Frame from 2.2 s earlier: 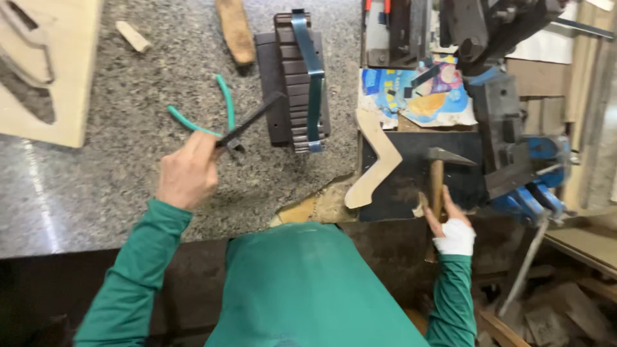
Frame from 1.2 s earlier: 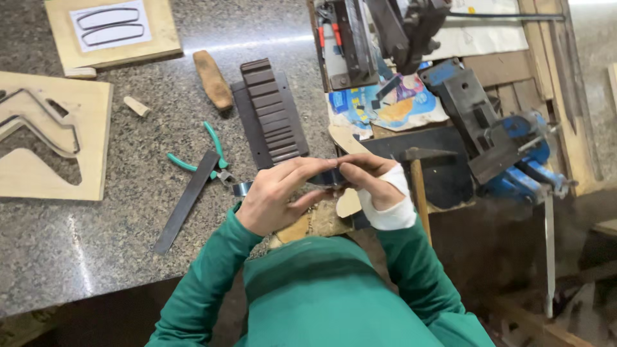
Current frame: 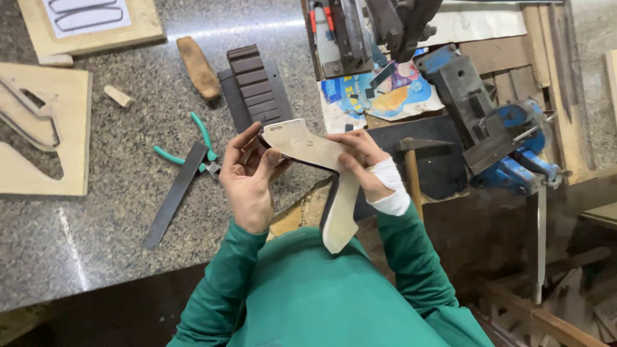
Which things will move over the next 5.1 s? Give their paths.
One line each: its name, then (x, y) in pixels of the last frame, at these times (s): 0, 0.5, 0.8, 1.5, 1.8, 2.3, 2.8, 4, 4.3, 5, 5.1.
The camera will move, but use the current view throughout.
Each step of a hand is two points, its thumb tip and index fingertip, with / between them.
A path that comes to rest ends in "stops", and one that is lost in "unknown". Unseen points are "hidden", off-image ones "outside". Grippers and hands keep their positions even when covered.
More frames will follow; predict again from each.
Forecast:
bent blue steel strip: (334, 175) (334, 197) (338, 209) (338, 209) (333, 208) (328, 205) (330, 205) (335, 205) (339, 205) (354, 172) (375, 163)
curved wooden template: (347, 172) (346, 176) (349, 178) (358, 178) (357, 173) (353, 174) (356, 171) (357, 175) (361, 178) (331, 187) (331, 187)
left hand: (275, 151)/(259, 127) (280, 165)/(258, 146) (291, 172)/(268, 149) (285, 158)/(280, 143) (280, 155)/(276, 142) (274, 154)/(270, 142) (281, 157)/(274, 135) (315, 169)/(310, 144) (320, 169)/(316, 145) (376, 145)/(380, 129) (398, 137)/(407, 120)
right hand: (340, 159)/(331, 138) (332, 181)/(329, 150) (341, 191)/(336, 153) (342, 189)/(349, 155) (340, 188)/(349, 155) (331, 190)/(334, 149) (339, 182)/(341, 146) (339, 186)/(346, 147) (345, 190)/(351, 151) (367, 180)/(381, 163) (417, 197)/(432, 181)

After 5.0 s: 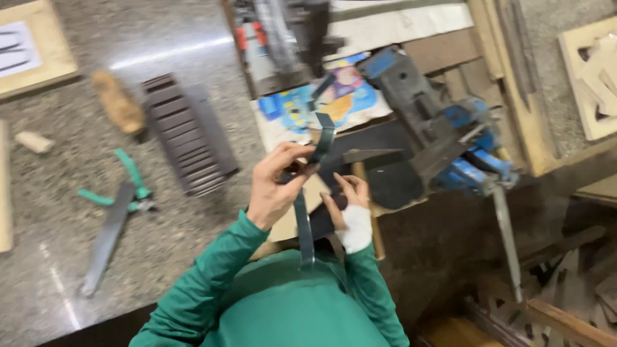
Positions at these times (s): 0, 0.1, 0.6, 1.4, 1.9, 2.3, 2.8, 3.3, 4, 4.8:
bent blue steel strip: (299, 198) (323, 183) (398, 137) (386, 144) (401, 108) (389, 107) (389, 105) (408, 143) (256, 226) (342, 215)
curved wooden template: (287, 218) (287, 218) (287, 218) (287, 218) (287, 218) (287, 218) (287, 218) (287, 218) (323, 196) (374, 245)
long metal lever of the bending machine: (508, 241) (508, 241) (468, 239) (473, 246) (474, 246) (470, 237) (471, 236) (513, 215) (520, 248) (520, 248)
left hand: (314, 169)/(313, 152) (336, 157)/(342, 138) (418, 96)/(426, 85) (400, 101)/(410, 94) (396, 104)/(415, 93) (383, 104)/(404, 93) (383, 103)/(406, 93) (420, 111)/(449, 81) (226, 196)/(222, 166) (299, 187)/(287, 138)
right hand: (325, 197)/(338, 176) (380, 207)/(393, 189) (474, 269)/(486, 269) (495, 278)/(504, 273) (487, 271)/(495, 269) (490, 275)/(497, 273) (489, 278)/(495, 276) (520, 231)/(530, 225) (318, 175)/(338, 159) (365, 189)/(359, 149)

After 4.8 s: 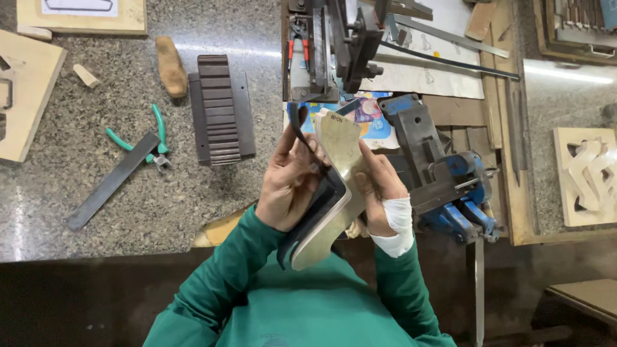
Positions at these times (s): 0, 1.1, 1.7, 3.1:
bent blue steel strip: (333, 188) (353, 204) (360, 200) (347, 202)
curved wooden template: (353, 191) (379, 187) (383, 182) (377, 186)
left hand: (305, 153)/(305, 115) (342, 159)/(339, 124) (356, 167)/(357, 132) (343, 153)/(341, 125)
right hand: (356, 174)/(360, 139) (371, 189)/(387, 145) (368, 192)/(400, 144) (361, 196)/(403, 157)

